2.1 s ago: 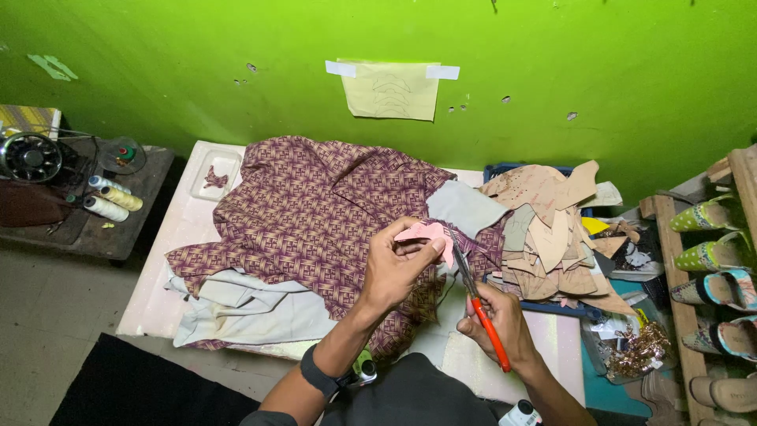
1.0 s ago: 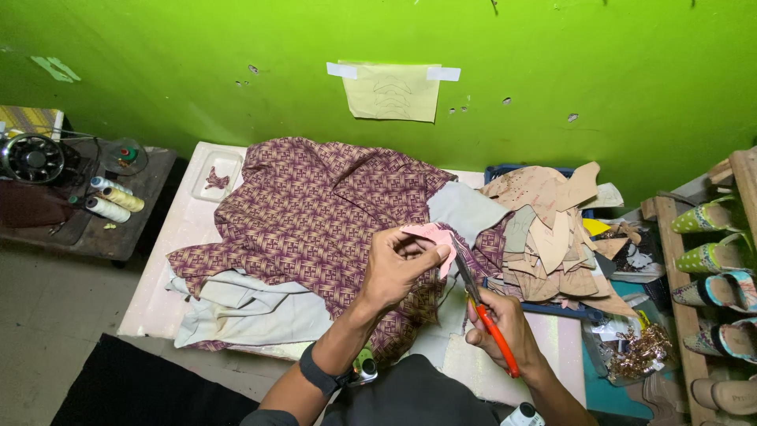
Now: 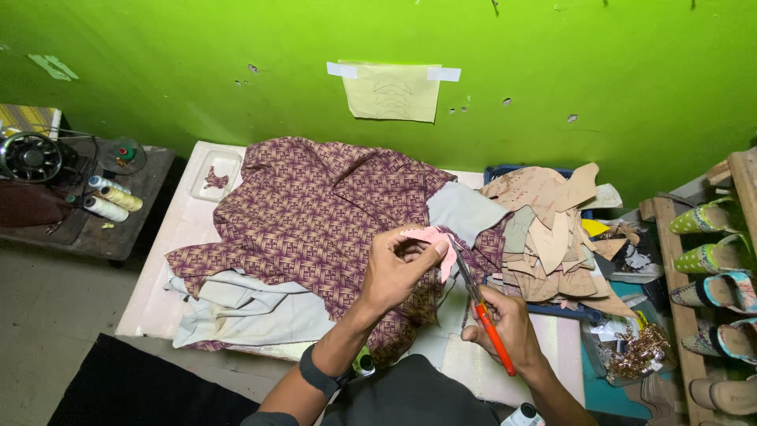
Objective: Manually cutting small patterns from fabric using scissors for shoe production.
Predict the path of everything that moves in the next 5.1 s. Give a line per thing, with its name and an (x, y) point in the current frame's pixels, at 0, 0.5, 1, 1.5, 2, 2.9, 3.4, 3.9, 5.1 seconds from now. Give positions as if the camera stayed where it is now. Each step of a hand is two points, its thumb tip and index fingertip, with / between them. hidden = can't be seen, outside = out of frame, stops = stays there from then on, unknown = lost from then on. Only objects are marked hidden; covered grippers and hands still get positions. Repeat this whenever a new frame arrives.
orange-handled scissors: (479, 305) (476, 299) (476, 298) (477, 297) (497, 290) (512, 278) (477, 307) stops
pink pattern template with fabric piece: (438, 243) (445, 247) (445, 247) (445, 246) (437, 251) (461, 267) (439, 242) (447, 246) (450, 245)
left hand: (442, 246)/(445, 243) (449, 251)/(451, 246) (447, 250)/(451, 243) (447, 250)/(450, 243) (440, 257)/(444, 251) (460, 279)/(452, 277) (442, 252)/(445, 248) (449, 255)/(452, 252) (453, 256)/(457, 252)
right hand: (461, 337)/(481, 320) (465, 338)/(474, 313) (463, 330)/(474, 313) (458, 324)/(476, 316) (483, 316)/(486, 305) (472, 285)/(492, 279) (468, 332)/(464, 315) (466, 326)/(466, 321) (485, 333)/(466, 320)

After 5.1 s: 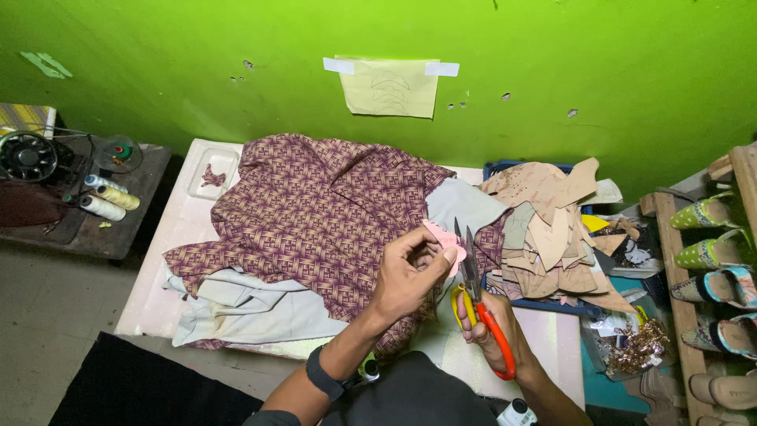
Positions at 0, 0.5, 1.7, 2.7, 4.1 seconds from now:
orange-handled scissors: (477, 301) (480, 300) (486, 311) (483, 310) (512, 274)
pink pattern template with fabric piece: (448, 243) (449, 243) (448, 260) (450, 262) (466, 286)
left hand: (451, 254)/(454, 250) (452, 255)/(451, 255) (448, 263)/(444, 262) (449, 264)/(444, 267) (452, 289)/(456, 282)
right hand: (483, 331)/(464, 317) (475, 332)/(481, 319) (477, 350)/(487, 319) (469, 353)/(485, 311) (475, 285)/(491, 278)

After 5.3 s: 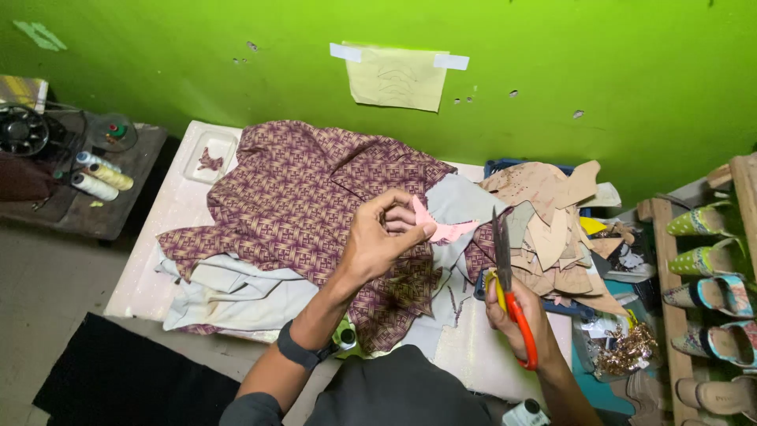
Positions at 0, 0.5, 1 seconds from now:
orange-handled scissors: (507, 292) (484, 307) (487, 306)
pink pattern template with fabric piece: (438, 228) (454, 244) (457, 244)
left hand: (429, 227)/(424, 210) (444, 245)/(437, 221) (448, 242)/(436, 226)
right hand: (486, 305)/(492, 303) (482, 338)/(480, 322) (484, 338)/(485, 321)

